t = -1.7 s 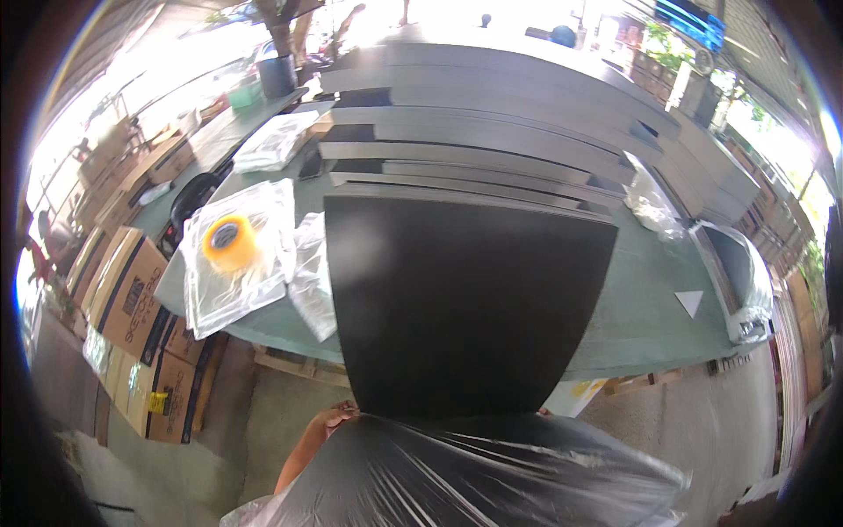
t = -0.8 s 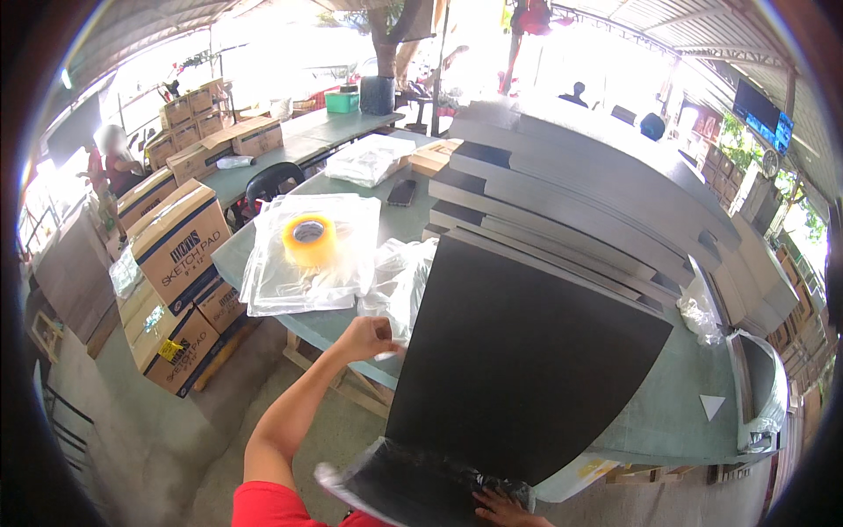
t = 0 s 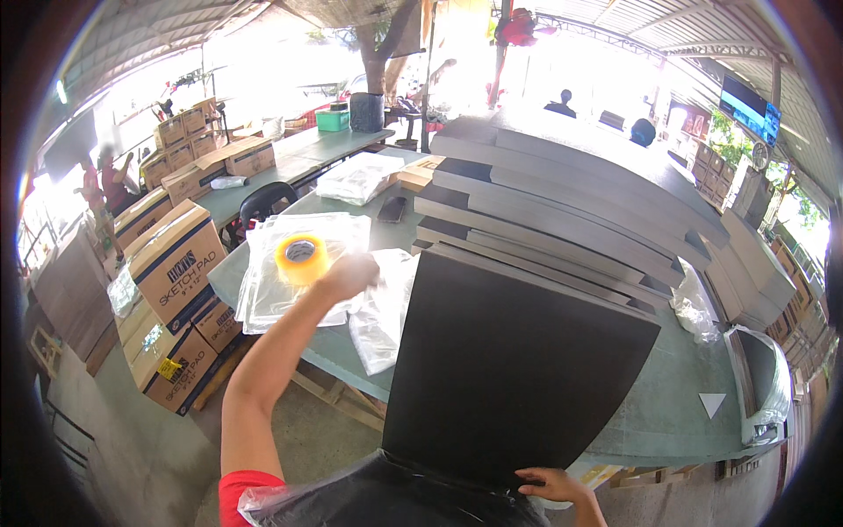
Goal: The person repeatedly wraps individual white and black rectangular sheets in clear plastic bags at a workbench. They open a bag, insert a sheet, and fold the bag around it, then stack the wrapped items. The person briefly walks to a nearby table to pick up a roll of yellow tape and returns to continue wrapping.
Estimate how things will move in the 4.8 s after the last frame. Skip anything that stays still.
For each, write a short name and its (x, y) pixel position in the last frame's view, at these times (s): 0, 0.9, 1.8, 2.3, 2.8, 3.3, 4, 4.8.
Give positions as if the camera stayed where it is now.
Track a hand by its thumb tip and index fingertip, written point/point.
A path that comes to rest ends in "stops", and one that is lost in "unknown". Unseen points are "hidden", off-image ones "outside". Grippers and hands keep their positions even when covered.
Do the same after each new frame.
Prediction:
clear plastic bag: (382, 306) (435, 426) (471, 425) (457, 423) (506, 454) (501, 473) (509, 430) (473, 363)
left hand: (366, 281)/(370, 278) (374, 352)/(371, 336) (443, 386)/(436, 374) (376, 344)/(376, 345) (511, 443)/(511, 425) (460, 455)/(480, 455) (434, 421)/(434, 421) (360, 280)/(361, 268)
right hand: (520, 491)/(518, 473) (542, 458)/(537, 453) (533, 449)/(528, 450) (605, 430)/(589, 445) (535, 436)/(535, 424) (546, 482)/(514, 497) (601, 458)/(604, 446) (615, 410)/(618, 379)

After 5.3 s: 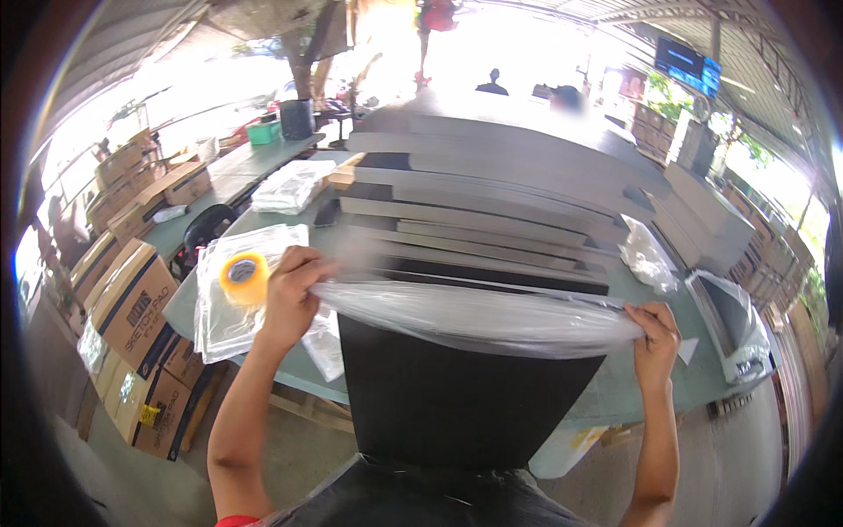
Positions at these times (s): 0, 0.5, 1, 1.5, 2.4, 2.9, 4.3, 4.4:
black sheet with white back: (468, 369) (481, 398) (431, 468) (427, 504) (375, 503) (514, 511) stops
clear plastic bag: (474, 319) (498, 357) (434, 467) (424, 505) (366, 502) (514, 513) stops
clear plastic bag: hidden hidden hidden (321, 321) (323, 322) (321, 323) (369, 324) (366, 324)
left hand: (311, 288)/(339, 260) (287, 321)/(292, 297) (330, 459)/(334, 459) (381, 525)/(402, 526) (330, 304)/(326, 304) (336, 287)/(340, 271) (410, 502)/(422, 495) (409, 507)/(421, 502)
right hand: (641, 343)/(628, 307) (648, 373)/(648, 340) (532, 484)/(526, 480) (510, 516)/(485, 517) outside (455, 488)/(446, 456) outside/(570, 486) (562, 517)/(556, 475)

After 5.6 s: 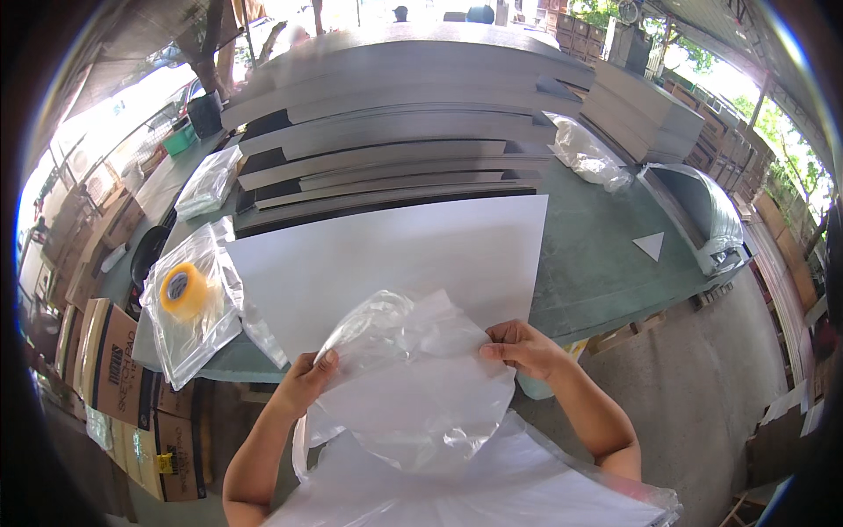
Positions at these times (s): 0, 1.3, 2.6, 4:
clear plastic bag: (408, 379) (381, 404) (384, 397) (429, 381)
left hand: (334, 351)/(344, 372) outside/(388, 518) (188, 444)/(191, 434) (352, 438)/(354, 428)
right hand: (488, 346)/(476, 348) (439, 383)/(433, 380) (555, 292)/(550, 299) (514, 402)/(501, 386)

